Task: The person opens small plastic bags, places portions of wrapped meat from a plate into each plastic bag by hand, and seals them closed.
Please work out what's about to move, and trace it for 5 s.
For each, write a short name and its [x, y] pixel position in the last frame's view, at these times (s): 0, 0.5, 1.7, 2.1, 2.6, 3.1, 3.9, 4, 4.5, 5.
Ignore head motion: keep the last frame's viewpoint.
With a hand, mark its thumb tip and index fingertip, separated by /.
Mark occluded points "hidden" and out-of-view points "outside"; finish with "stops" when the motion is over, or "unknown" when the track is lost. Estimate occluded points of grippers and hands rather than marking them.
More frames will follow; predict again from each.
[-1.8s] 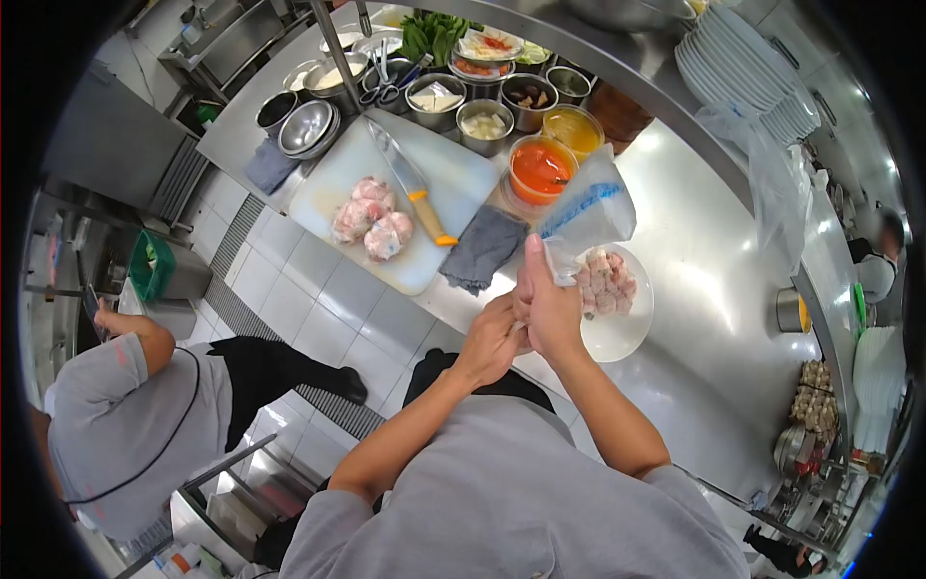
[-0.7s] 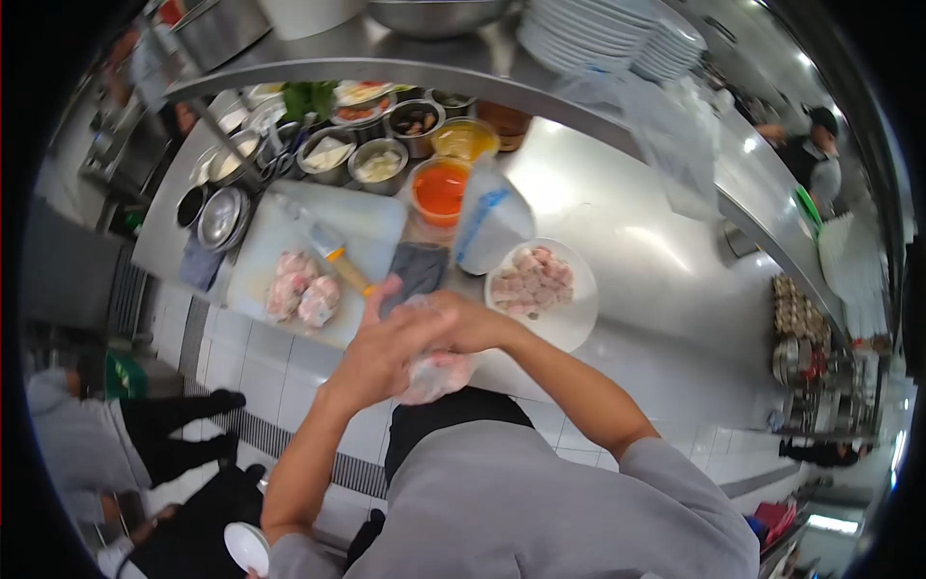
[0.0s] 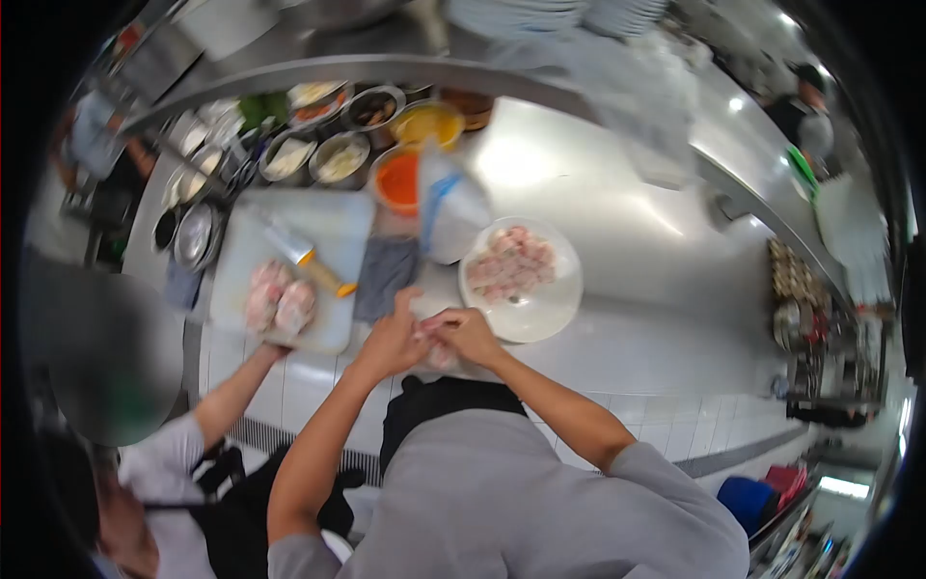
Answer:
small plastic bag of meat: [437, 346] [427, 325] [436, 334] [436, 335] [389, 320] [224, 272] [231, 274] stops
small clear plastic bag: [450, 206] [450, 206] [450, 206] [450, 206] [450, 206] [450, 206] [447, 204] [443, 202] [447, 168] [590, 251]
left hand: [427, 344]/[416, 297] [427, 323]/[404, 293] [427, 325]/[434, 307] [431, 327]/[428, 318] [346, 318]/[356, 315] [204, 268]/[213, 261] [401, 297]/[359, 263] [455, 285]/[404, 244] [469, 249]/[423, 216] [465, 312]/[432, 264]
right hand: [433, 331]/[427, 327] [436, 348]/[421, 337] [439, 319]/[436, 314] [436, 331]/[436, 319] [407, 334]/[406, 295] [485, 214]/[499, 187] [448, 167]/[458, 162] [445, 163]/[454, 156] [477, 83]/[478, 75] [755, 297]/[764, 290]

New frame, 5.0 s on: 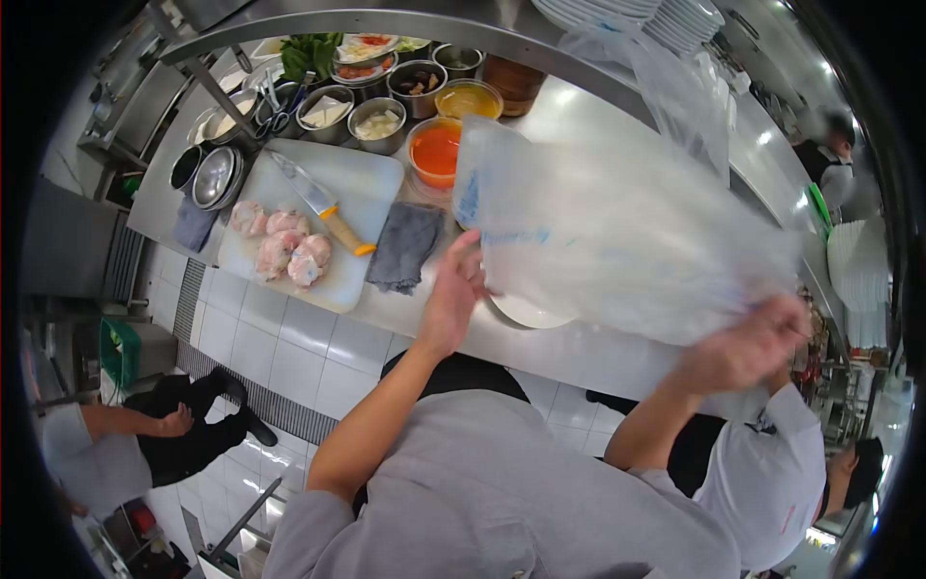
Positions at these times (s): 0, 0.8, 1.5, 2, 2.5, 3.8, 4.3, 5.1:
small clear plastic bag: [622, 239] [466, 311] [461, 338] [458, 325] [435, 316] [454, 308] [431, 317] [434, 299]
handful of raw meat pieces: [509, 268] [509, 268] [509, 268] [509, 268] [510, 258] [504, 305] [438, 302] [434, 298]
left hand: [493, 280]/[464, 230] [453, 342]/[440, 321] [436, 325]/[431, 328] [437, 326]/[448, 306] [422, 328]/[426, 308] [444, 326]/[441, 304] [447, 320]/[439, 294] [437, 310]/[427, 277]
right hand: [772, 299]/[779, 296] [481, 319]/[491, 313] [477, 319]/[472, 303] [485, 312]/[486, 304] [493, 274]/[492, 255] [498, 316]/[496, 294] [435, 311]/[428, 291] [446, 305]/[431, 291]

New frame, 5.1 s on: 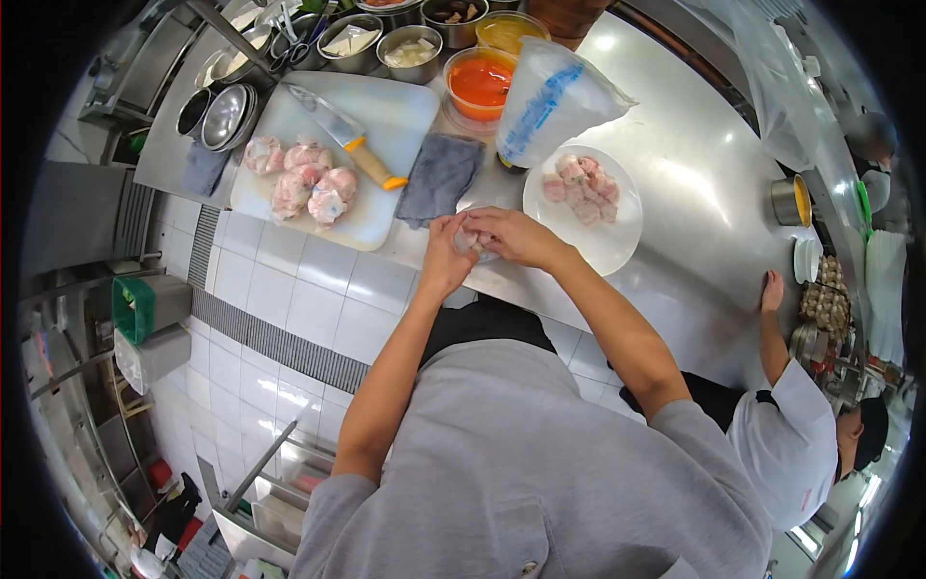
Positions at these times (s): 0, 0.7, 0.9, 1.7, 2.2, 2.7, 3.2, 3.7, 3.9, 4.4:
small clear plastic bag: [469, 239] [487, 229] [480, 224] [487, 227] [484, 229] [479, 216] [477, 220] [483, 213] [483, 216] [485, 220]
handful of raw meat pieces: [472, 237] [485, 233] [484, 234] [489, 234] [483, 233] [481, 218] stops
left hand: [473, 251]/[463, 214] [485, 243]/[487, 226] [483, 245]/[485, 227] [484, 248]/[490, 217] [477, 245]/[485, 210] [473, 224]/[478, 196] [480, 235]/[483, 194] [468, 230]/[471, 192] [475, 236]/[474, 192] [474, 238]/[470, 196]
right hand: [486, 247]/[470, 231] [516, 226]/[513, 208] [500, 241]/[502, 215] [501, 233]/[501, 216] [504, 234]/[506, 217] [488, 229]/[487, 205] [483, 220]/[483, 212] [511, 209]/[516, 192] [513, 200]/[519, 185] [602, 193]/[597, 172]

